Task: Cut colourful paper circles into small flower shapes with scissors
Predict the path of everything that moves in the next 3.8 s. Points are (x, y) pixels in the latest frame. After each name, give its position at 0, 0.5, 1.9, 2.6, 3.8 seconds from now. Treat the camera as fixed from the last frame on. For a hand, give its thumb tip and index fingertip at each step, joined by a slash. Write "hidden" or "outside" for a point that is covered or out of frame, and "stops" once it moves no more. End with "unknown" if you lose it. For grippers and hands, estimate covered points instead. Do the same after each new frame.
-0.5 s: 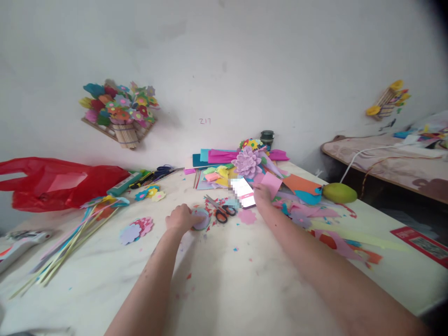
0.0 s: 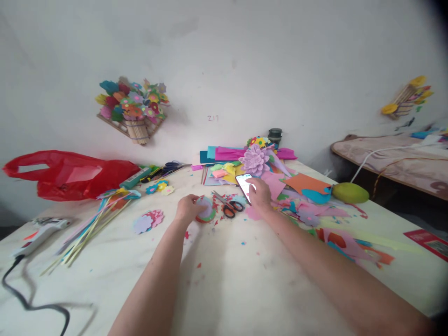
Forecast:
black-handled scissors: (227, 205) (219, 199) (234, 184) (233, 185) (218, 191)
stack of colourful paper circles: (205, 209) (199, 206) hidden (207, 218) (206, 219)
orange paper flower: hidden (206, 215) (228, 207) (213, 189) (208, 215)
left hand: (205, 206)/(199, 201) (198, 201)/(195, 193) (229, 212)/(219, 207) (215, 194)/(207, 198) (205, 215)/(198, 216)
right hand: (252, 187)/(244, 182) (225, 201)/(219, 195) (242, 191)/(236, 183) (239, 193)/(235, 185) (217, 198)/(213, 193)

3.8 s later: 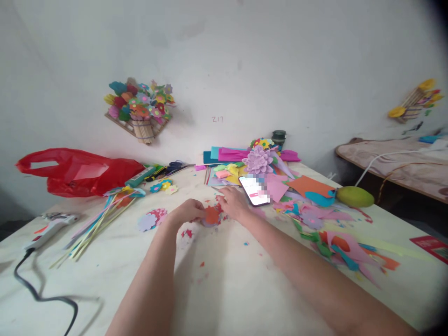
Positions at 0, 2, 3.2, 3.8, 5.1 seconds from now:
black-handled scissors: (221, 191) (228, 196) (228, 196) (228, 196) (205, 190)
stack of colourful paper circles: (210, 218) (189, 184) (199, 192) (196, 189) (204, 221)
orange paper flower: (211, 215) (190, 182) (201, 190) (197, 187) (204, 220)
pile of small red and pink paper scraps: hidden (219, 208) (224, 223) (226, 207) hidden
left hand: (208, 214)/(202, 215) (189, 180)/(185, 180) (201, 185)/(196, 188) (197, 184)/(193, 187) (208, 187)/(210, 192)
right hand: (220, 198)/(217, 193) (178, 250)/(178, 230) (222, 204)/(217, 220) (190, 216)/(193, 207) (208, 199)/(207, 190)

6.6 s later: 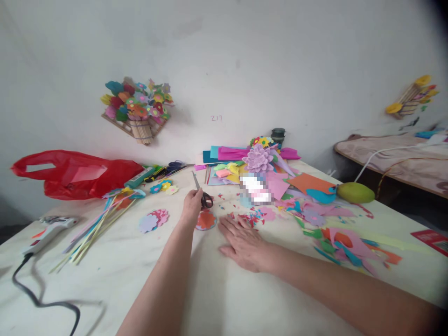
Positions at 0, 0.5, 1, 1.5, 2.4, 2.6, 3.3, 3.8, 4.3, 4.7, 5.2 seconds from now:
black-handled scissors: (201, 194) (205, 195) (206, 195) (205, 195) (200, 192) (203, 192) (212, 193) (216, 194) (218, 197) (214, 197) (205, 194)
pink paper flower: (267, 214) (267, 214) (267, 214) (267, 214) (267, 214) (267, 214) (271, 214) (260, 194) (228, 196) (222, 192) (214, 189)
light blue paper flower: hidden (245, 202) (245, 202) (237, 196) (208, 189) (219, 199) stops
pile of small red and pink paper scraps: (243, 221) (245, 226) (245, 226) (245, 226) (245, 226) (249, 236) (252, 227) (252, 227) (252, 227) (252, 227) hidden
left hand: (204, 189)/(205, 192) (208, 191)/(209, 195) (208, 190)/(209, 194) (208, 190)/(208, 194) (202, 188)/(201, 193) (206, 188)/(205, 194) (216, 191)/(215, 196) (220, 191)/(218, 198) (221, 194)/(221, 200) (214, 190)/(215, 198) (205, 189)/(204, 195)
right hand: (219, 251)/(216, 228) (250, 208)/(251, 206) (250, 205)/(251, 202) (243, 194)/(243, 196) (212, 202)/(214, 194) (223, 215)/(222, 204) (274, 212)/(272, 215) (263, 193)/(260, 194) (228, 200)/(226, 188) (222, 194)/(220, 184) (210, 202)/(210, 200)

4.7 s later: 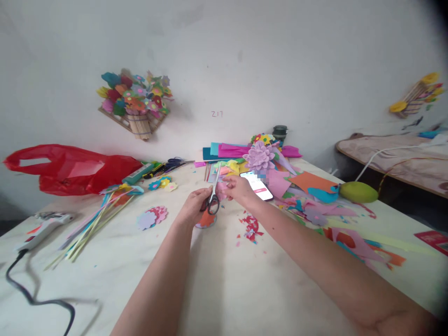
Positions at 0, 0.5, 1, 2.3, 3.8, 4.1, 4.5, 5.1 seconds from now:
black-handled scissors: (214, 195) (204, 191) (209, 192) (215, 194) (193, 195) (198, 195) (192, 194) (202, 198)
pink paper flower: (223, 190) (213, 187) (224, 200) stops
pile of small red and pink paper scraps: (251, 227) hidden hidden (287, 222) stops
left hand: (214, 188)/(214, 195) (205, 186)/(204, 192) (211, 188)/(210, 194) (217, 189)/(218, 193) (191, 191)/(196, 192) (194, 192)/(200, 192) (189, 192)/(195, 192) (201, 195)/(205, 204)
right hand: (222, 191)/(220, 181) (210, 200)/(209, 197) (227, 214)/(238, 207) (253, 250)/(246, 227) (228, 201)/(232, 208) (223, 204)/(221, 205) (218, 209)/(212, 206) (213, 206)/(211, 207)

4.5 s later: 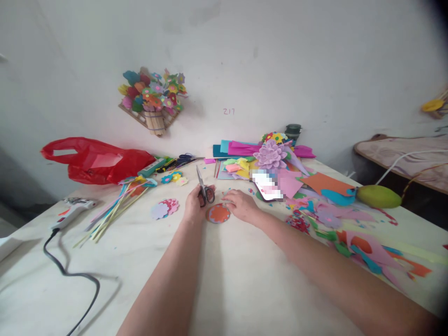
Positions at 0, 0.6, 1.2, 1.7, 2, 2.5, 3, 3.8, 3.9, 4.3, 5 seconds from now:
black-handled scissors: (203, 189) (213, 193) (217, 197) (216, 196) (214, 193) (212, 190) (216, 190) (252, 207) (252, 207) (252, 211) (252, 211)
pink paper flower: (236, 194) (236, 194) (236, 194) (236, 194) (236, 194) (236, 194) (236, 194) (236, 194) (236, 194) (233, 194) (226, 190)
left hand: (200, 186)/(206, 186) (212, 190)/(216, 198) (217, 193)/(216, 199) (216, 192)/(217, 200) (213, 190)/(215, 198) (211, 186)/(213, 194) (219, 183)/(218, 191) (225, 210)/(212, 201) (227, 212)/(212, 203) (225, 210)/(215, 204) unknown
right hand: (228, 204)/(221, 201) (223, 201)/(220, 202) (224, 198)/(220, 201) (265, 212)/(273, 217) (253, 196)/(246, 194) (249, 199)/(245, 196) (276, 218)/(279, 224) (256, 209)/(254, 208) (254, 207)/(253, 203) (234, 197)/(232, 191) (223, 189)/(230, 191)

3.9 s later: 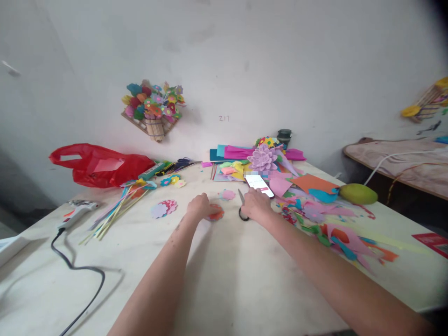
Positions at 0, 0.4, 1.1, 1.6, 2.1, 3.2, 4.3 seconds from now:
stack of colourful paper circles: (215, 213) (214, 214) hidden hidden (198, 194) (220, 215) (224, 223)
orange paper flower: (216, 213) (215, 215) hidden hidden (194, 191) (217, 212) (222, 216)
pink paper flower: (229, 194) (226, 194) (222, 190) (214, 191) (205, 192) (223, 206) (234, 198)
right hand: (246, 205)/(246, 201) (229, 197)/(227, 191) (218, 189)/(224, 191) (219, 187)/(220, 188) (224, 242)/(222, 222) (224, 200)/(226, 203) (236, 192)/(238, 199)

